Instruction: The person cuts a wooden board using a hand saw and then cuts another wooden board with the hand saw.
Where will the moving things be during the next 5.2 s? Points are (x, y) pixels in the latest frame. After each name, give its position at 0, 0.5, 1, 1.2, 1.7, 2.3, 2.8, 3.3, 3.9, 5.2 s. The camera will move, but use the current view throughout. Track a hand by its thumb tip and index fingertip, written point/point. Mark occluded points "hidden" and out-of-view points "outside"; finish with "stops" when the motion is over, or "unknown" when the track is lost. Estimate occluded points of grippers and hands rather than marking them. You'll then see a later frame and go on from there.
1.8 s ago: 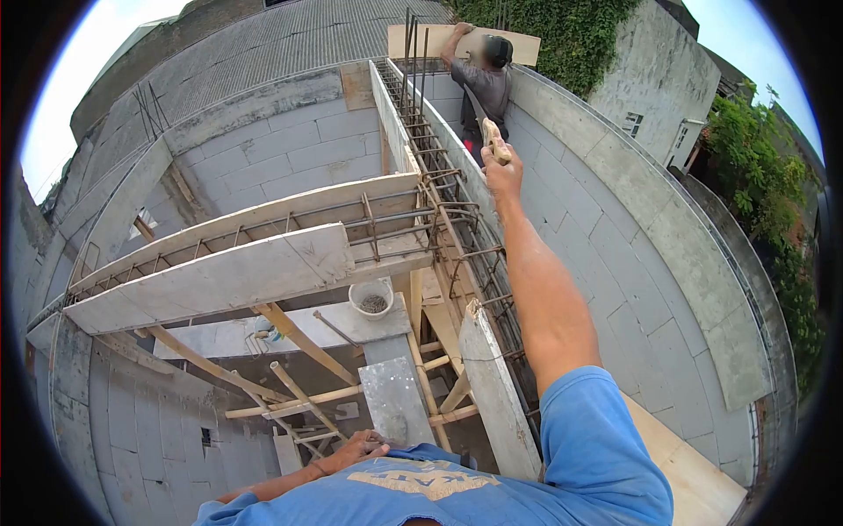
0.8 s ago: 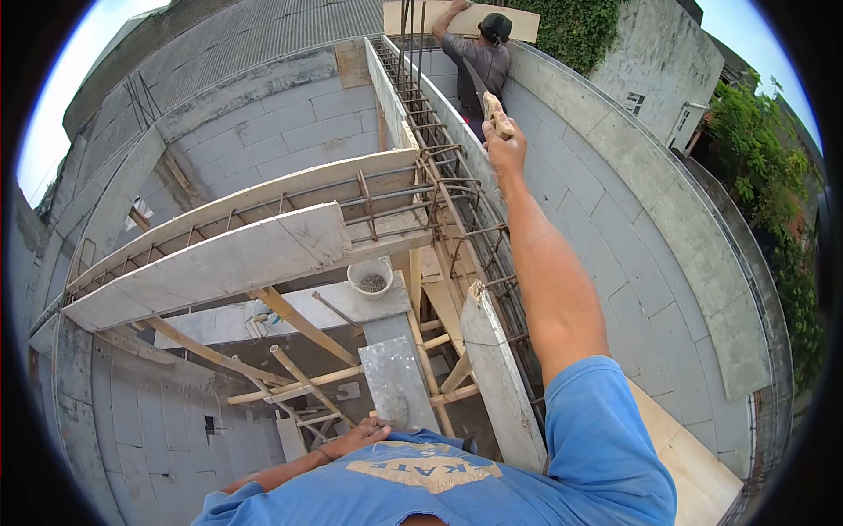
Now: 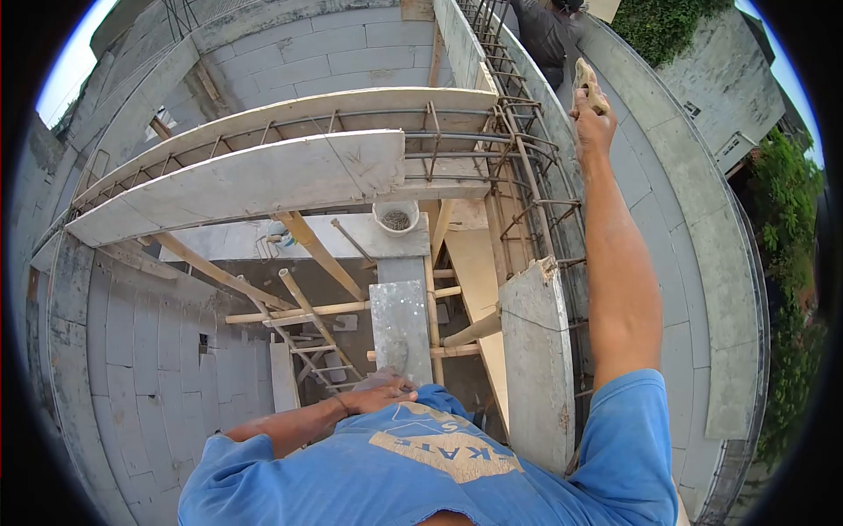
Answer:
light plywood board: (599, 7) (599, 7) (599, 7) (599, 7) (599, 7) (599, 7) (599, 7) (599, 7) (599, 7) outside
left hand: (412, 390)/(414, 393) (414, 387)/(414, 392) (400, 371)/(391, 379) (386, 352)/(387, 356) (390, 387)/(397, 387) (402, 386)/(416, 384) (399, 394)/(413, 392) (397, 392)/(405, 390) (384, 332)/(384, 329) outside

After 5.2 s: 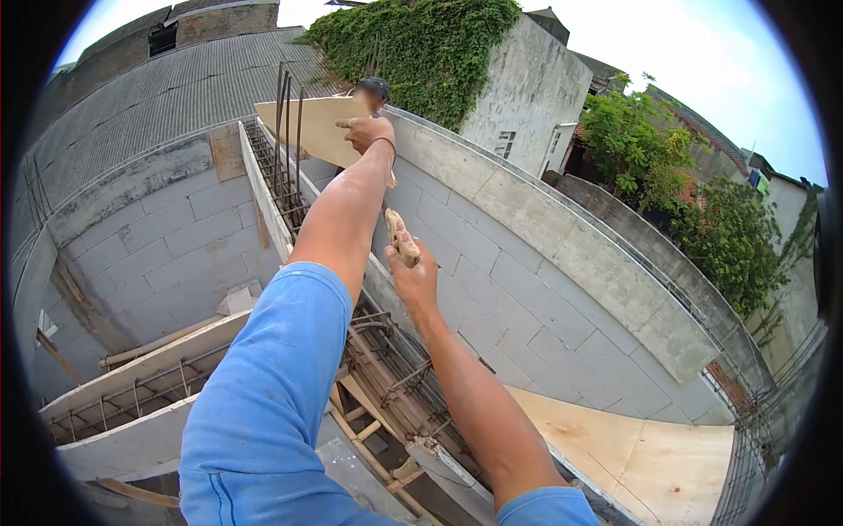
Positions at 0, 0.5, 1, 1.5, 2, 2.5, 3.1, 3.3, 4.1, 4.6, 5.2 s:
hand saw with wooden handle: (390, 213) (388, 210) (387, 209) (392, 210) (597, 87) hidden (544, 467) (379, 496) outside outside (401, 522)
light plywood board: (320, 129) (365, 86) outside hidden hidden (366, 457) (379, 436) (381, 424) (379, 426) (388, 402) (382, 415)
left hand: (373, 119)/(333, 123) (362, 45)/(342, 53) outside unknown
right hand: (389, 245)/(397, 241) (388, 246)/(397, 239) (386, 246)/(396, 239) (394, 235)/(398, 226) (579, 126)/(583, 123) unknown

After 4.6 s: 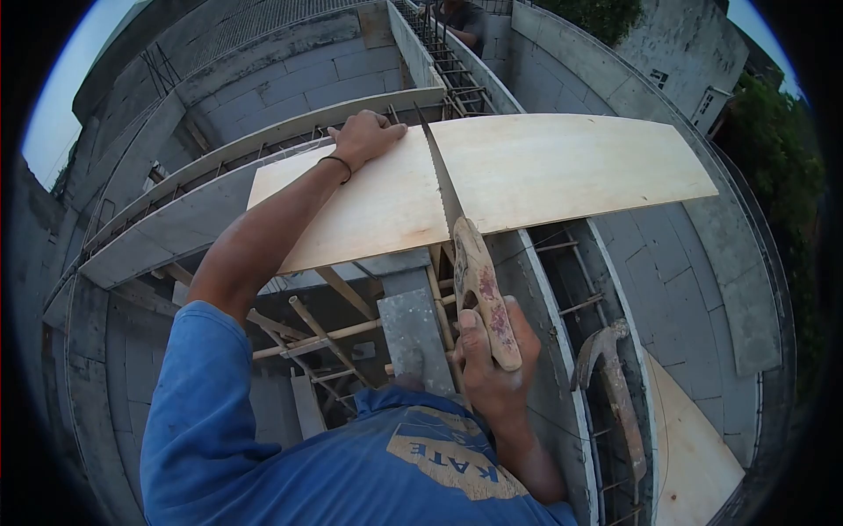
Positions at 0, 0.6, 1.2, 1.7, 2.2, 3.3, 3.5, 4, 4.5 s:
hand saw with wooden handle: (457, 217) (448, 227) (438, 224) (443, 224) (441, 230) (444, 225) (436, 180) (419, 157) (415, 165)
light plywood board: (482, 174) (474, 174) (473, 174) (469, 154) (462, 145) (460, 120) (459, 120) (457, 122) (452, 124)
left hand: (405, 128)/(390, 138) (399, 123)/(384, 136) (400, 120)/(382, 136) (397, 92)/(372, 108) (393, 72)/(365, 85) (380, 44)/(355, 58) (369, 41)/(353, 58) (373, 28)/(355, 48) (359, 33)/(343, 51)
right hand: (464, 315)/(469, 313) (461, 324)/(470, 328) (451, 321)/(466, 327) (451, 328)/(451, 323) (449, 336)/(453, 332) (457, 320)/(458, 311) (452, 295)/(449, 291) (431, 279)/(446, 276) (431, 291)/(440, 285)

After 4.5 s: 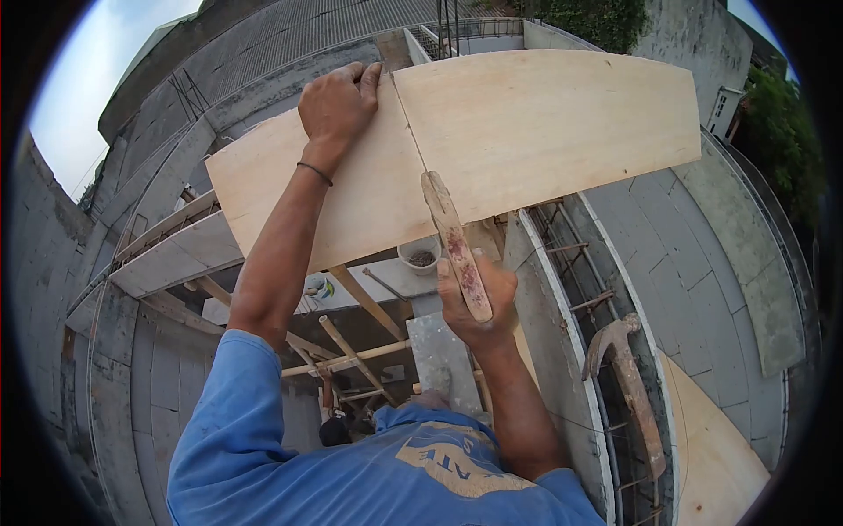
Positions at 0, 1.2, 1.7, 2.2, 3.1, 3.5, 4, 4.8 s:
hand saw with wooden handle: (428, 174) (421, 149) (428, 152) (422, 158) (436, 186) (439, 173) (446, 220) (432, 179)
light plywood board: (462, 139) (468, 136) (468, 133) (474, 134) (473, 136) (478, 133) (488, 134) (485, 135)
left hand: (376, 63)/(364, 79) (379, 61)/(364, 77) (384, 55)/(367, 72) stops
right hand: (445, 283)/(453, 278) (439, 254)/(448, 257) (443, 259)/(453, 255) (436, 266)/(448, 264) (448, 281)/(453, 267) (451, 272)/(461, 271) (461, 302)/(468, 289) (448, 284)/(452, 277)

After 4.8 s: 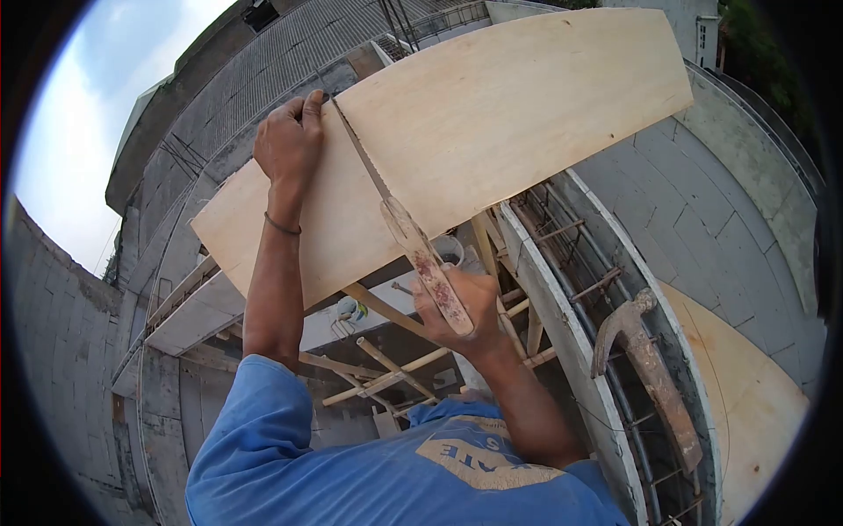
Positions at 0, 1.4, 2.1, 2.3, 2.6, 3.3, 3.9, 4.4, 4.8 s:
hand saw with wooden handle: (387, 199) (423, 258) (398, 221) (429, 274) (384, 197) (451, 313) (399, 217) (389, 199) (409, 231)
right hand: (427, 300)/(429, 293) (445, 333)/(451, 323) (432, 316)/(440, 308) (444, 342)/(453, 334) (426, 295)/(429, 289) (467, 367)/(471, 354) (432, 308)/(441, 305) (422, 295)/(432, 291) (438, 321)/(446, 315)

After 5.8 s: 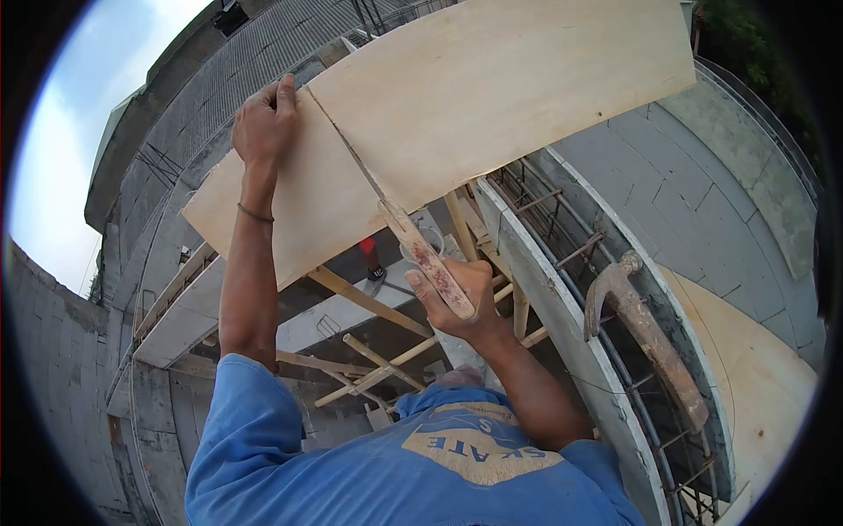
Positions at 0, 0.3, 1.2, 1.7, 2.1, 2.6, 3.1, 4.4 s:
hand saw with wooden handle: (385, 201) (385, 210) (432, 277) (454, 302) (429, 263) (434, 267) (441, 283) (385, 195)
light plywood board: (428, 108) (424, 107) (426, 115) (416, 128) (419, 122) (426, 121) stops
left hand: (291, 73)/(286, 95) (339, 77)/(314, 89) (347, 62)/(333, 74) (347, 59)/(333, 69) (352, 54)/(339, 64) (350, 55)/(341, 62) (345, 61)/(336, 68) (345, 56)/(333, 71)
right hand: (415, 281)/(425, 278) (411, 288)/(423, 279) (461, 348)/(470, 344) (479, 362)/(480, 346) (461, 334)/(470, 331) (466, 337)/(472, 329) (469, 345)/(474, 336) (418, 281)/(435, 286)

